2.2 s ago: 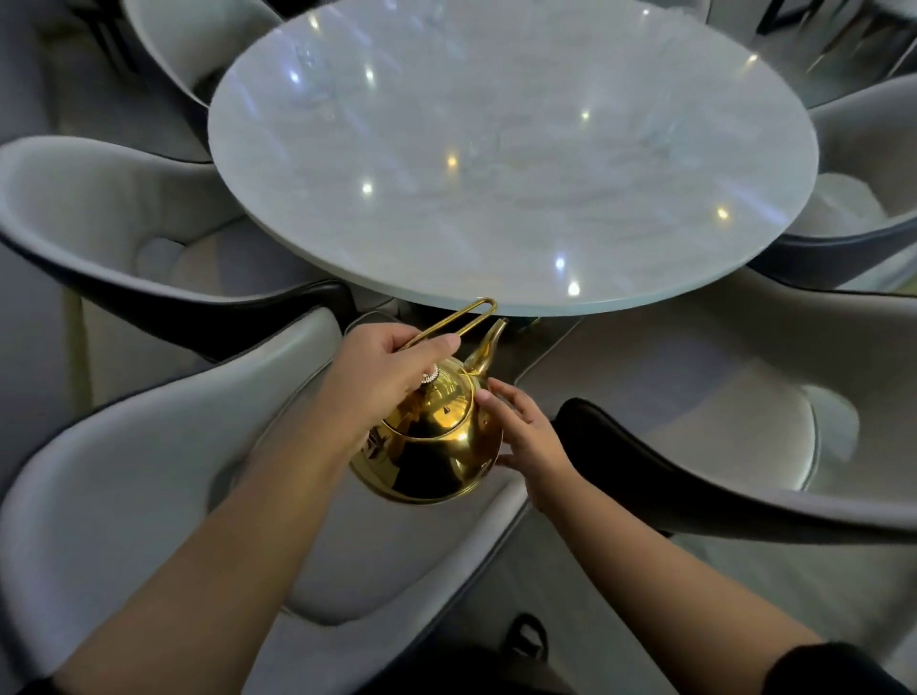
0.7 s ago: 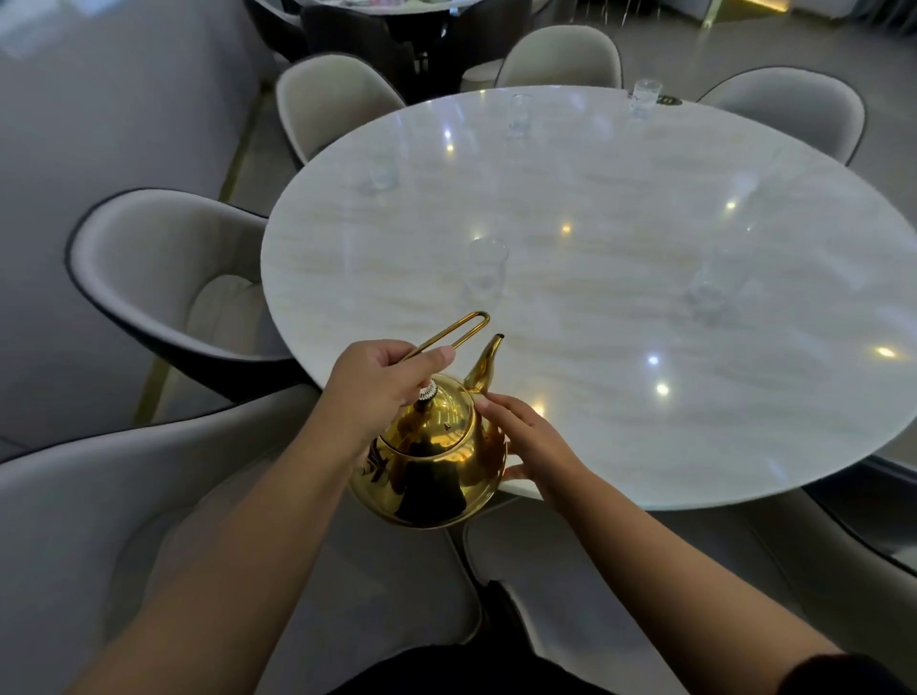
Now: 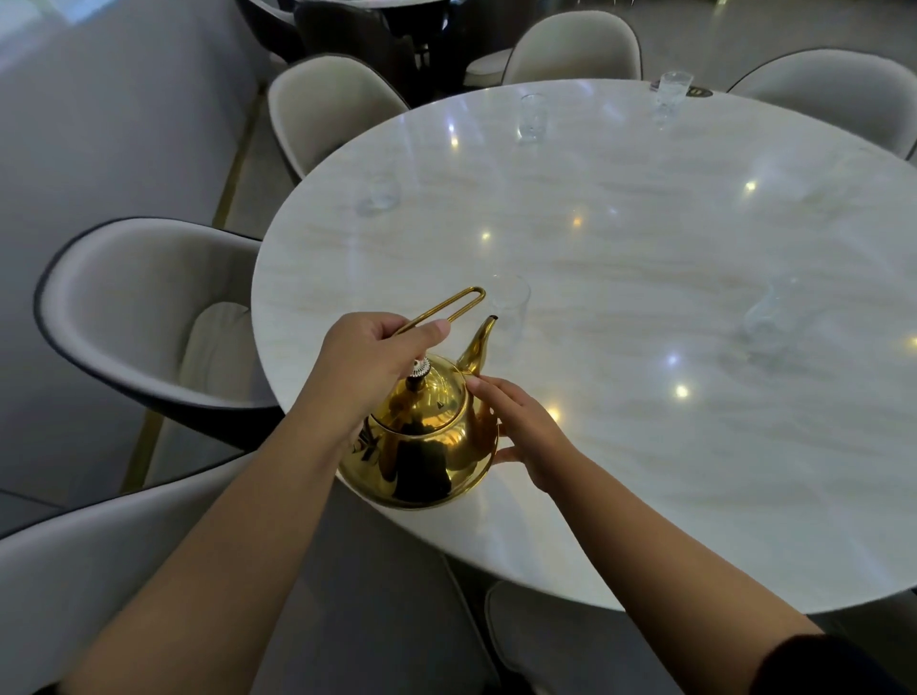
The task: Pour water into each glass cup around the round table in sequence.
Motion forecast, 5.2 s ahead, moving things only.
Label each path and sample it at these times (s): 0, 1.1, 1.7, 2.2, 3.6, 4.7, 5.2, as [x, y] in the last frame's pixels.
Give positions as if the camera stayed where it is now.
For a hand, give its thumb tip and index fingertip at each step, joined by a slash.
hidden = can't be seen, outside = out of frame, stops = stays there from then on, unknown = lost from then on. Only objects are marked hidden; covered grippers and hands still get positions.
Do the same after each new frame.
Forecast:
gold metal kettle: [421, 433] [431, 343] [428, 341] [429, 336] [429, 334] [431, 354] [466, 444]
left hand: [445, 316]/[425, 361] [496, 231]/[473, 245] [499, 229]/[476, 238] [505, 226]/[480, 231] [513, 223]/[483, 226] [468, 243]/[452, 253] [494, 337]/[481, 350]
right hand: [470, 377]/[468, 378] [475, 316]/[458, 340] [469, 316]/[451, 341] [469, 313]/[449, 340] [471, 309]/[452, 338] [473, 321]/[474, 335] [510, 390]/[502, 389]

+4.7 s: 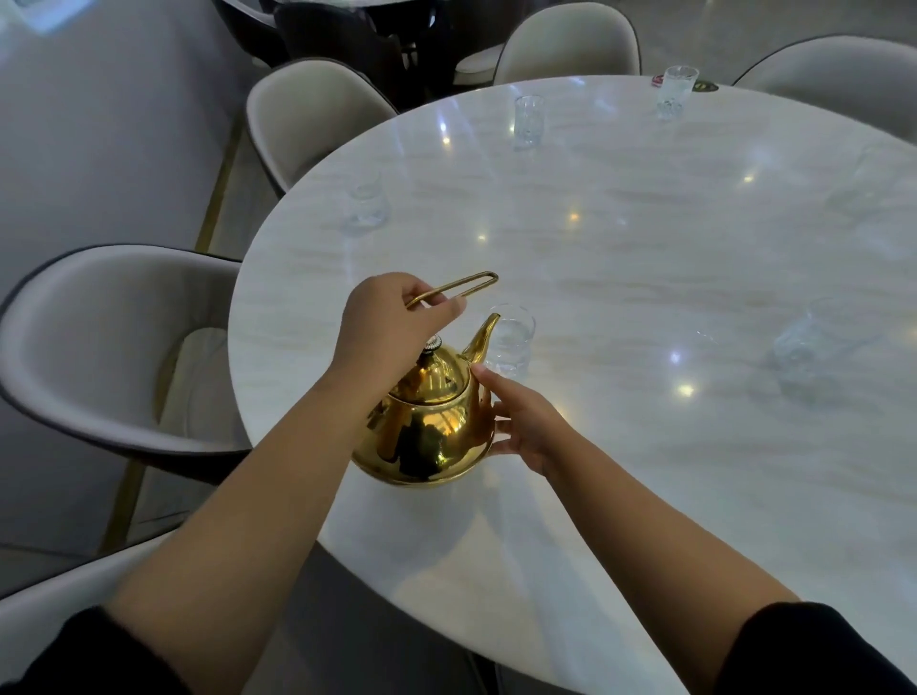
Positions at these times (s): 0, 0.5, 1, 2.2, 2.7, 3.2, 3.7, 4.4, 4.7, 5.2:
gold metal kettle: [424, 416] [470, 539] outside hidden hidden outside outside outside outside outside
left hand: [463, 289]/[445, 298] [500, 421]/[484, 431] outside unknown
right hand: [472, 369]/[474, 384] [520, 461]/[509, 451] outside/[610, 615] outside unknown

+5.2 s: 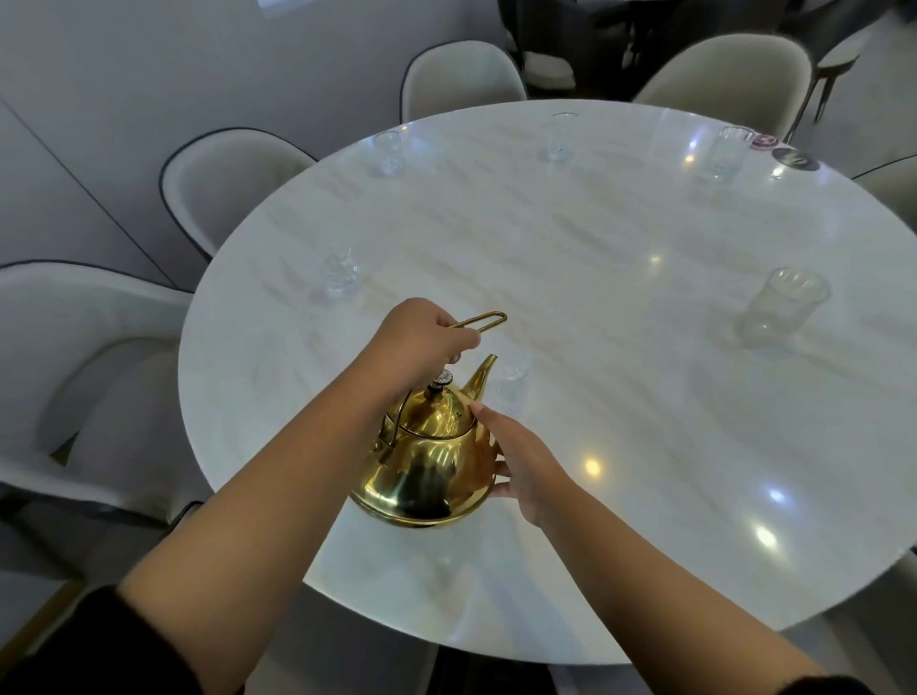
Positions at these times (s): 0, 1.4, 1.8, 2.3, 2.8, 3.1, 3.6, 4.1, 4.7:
gold metal kettle: [427, 453] [421, 427] [420, 424] [419, 421] [418, 419] [420, 418] [420, 420] [419, 449] [435, 533]
left hand: [475, 334]/[465, 349] [505, 306]/[488, 305] [505, 302]/[487, 304] [509, 298]/[484, 298] [509, 294]/[484, 293] [512, 292]/[487, 294] [514, 290]/[487, 291] [494, 314]/[474, 323] [456, 418]/[464, 432]
right hand: [467, 401]/[465, 420] [466, 389]/[463, 418] [465, 387]/[461, 416] [465, 385]/[462, 415] [464, 385]/[458, 416] [466, 381]/[459, 414] [466, 381]/[461, 414] [464, 398]/[462, 422] [472, 451]/[478, 439]

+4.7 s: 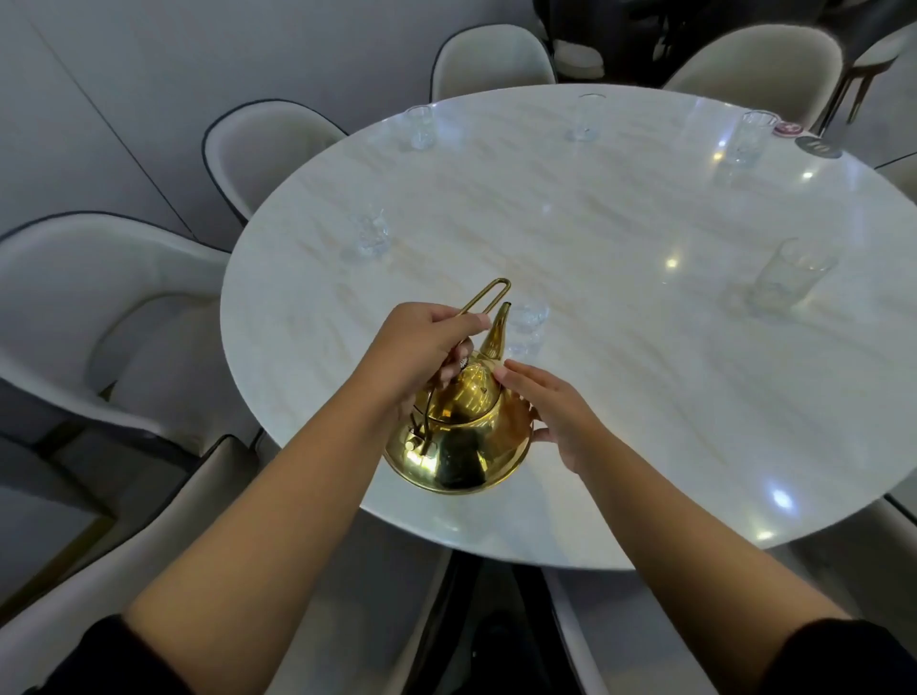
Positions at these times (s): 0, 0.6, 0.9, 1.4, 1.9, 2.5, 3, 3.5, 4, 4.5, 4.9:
gold metal kettle: [458, 426] [479, 662] outside outside outside outside outside outside outside outside outside
left hand: [485, 315]/[490, 329] [540, 545]/[514, 613] outside outside unknown
right hand: [493, 365]/[497, 365] [549, 572]/[559, 519] outside/[645, 646] outside outside outside outside outside outside outside/[867, 296] [909, 266]/[858, 304]

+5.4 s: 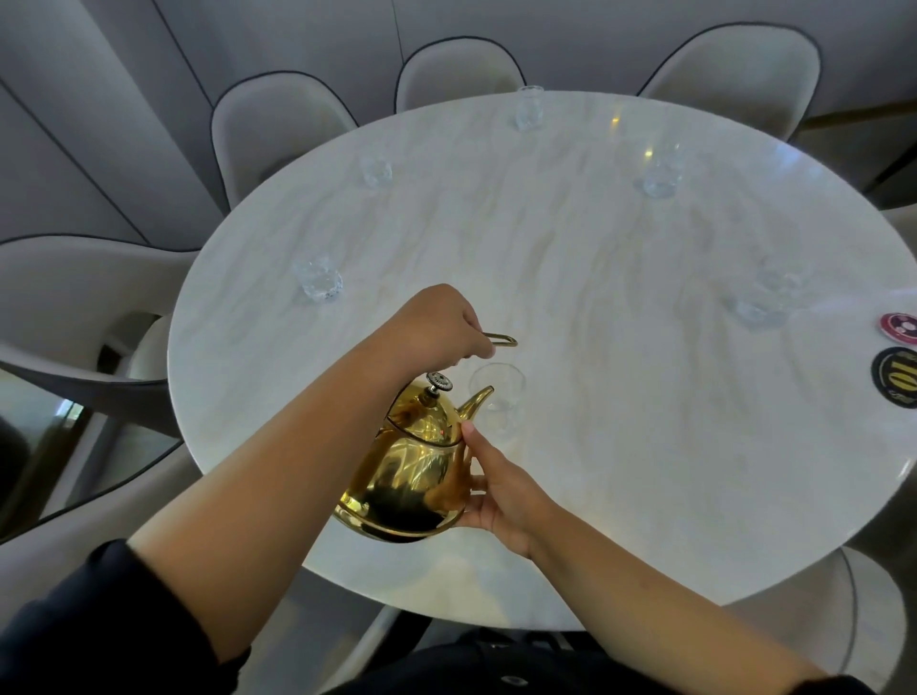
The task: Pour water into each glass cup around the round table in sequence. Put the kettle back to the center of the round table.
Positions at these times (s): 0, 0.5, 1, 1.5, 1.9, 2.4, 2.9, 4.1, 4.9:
gold metal kettle: [405, 466] [402, 459] [400, 456] [399, 456] [394, 449] [395, 447] [400, 445] [407, 482] [453, 471]
left hand: [496, 347]/[484, 346] [499, 337]/[482, 339] [503, 336]/[483, 335] [504, 333]/[482, 334] [501, 329]/[479, 328] [504, 327]/[485, 325] [510, 327]/[494, 320] [490, 342]/[473, 347] [501, 318]/[502, 346]
right hand: [457, 425]/[440, 446] [456, 420]/[437, 439] [456, 420]/[434, 439] [452, 420]/[430, 439] [448, 413]/[426, 434] [448, 413]/[426, 436] [452, 412]/[430, 435] [454, 432]/[443, 448] [498, 389]/[485, 387]

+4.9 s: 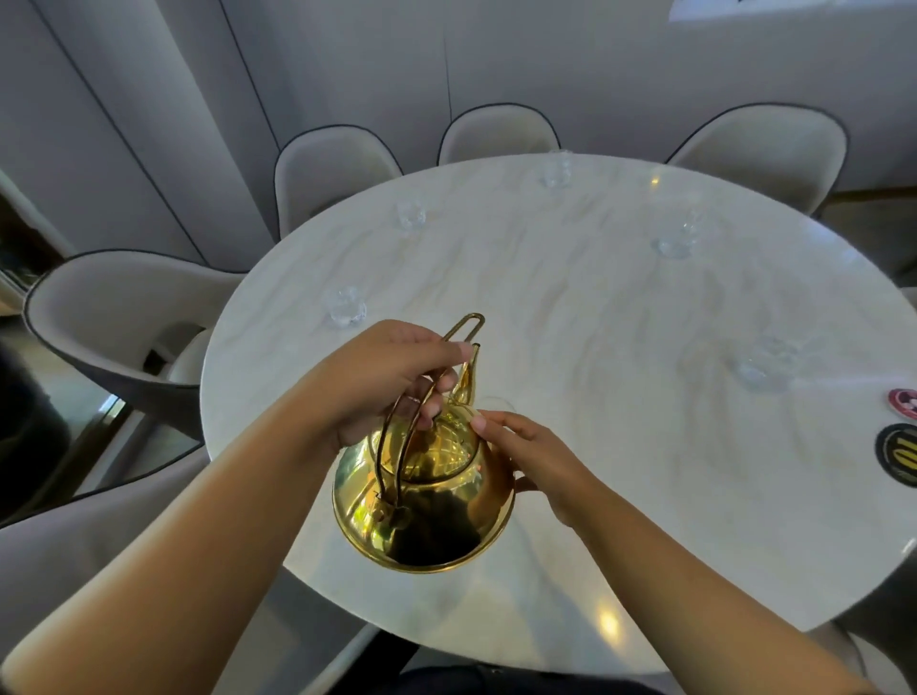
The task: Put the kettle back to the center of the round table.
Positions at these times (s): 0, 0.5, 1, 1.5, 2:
gold metal kettle: [424, 483] [523, 364] [537, 296] [531, 265] [532, 260]
left hand: [472, 349]/[473, 374] [538, 236]/[543, 258] [552, 223]/[557, 225] [546, 208]/[546, 205] [544, 203]/[544, 203]
right hand: [475, 415]/[470, 414] [578, 331]/[581, 331] [514, 328]/[571, 286] [524, 293]/[559, 255] [527, 285]/[559, 248]

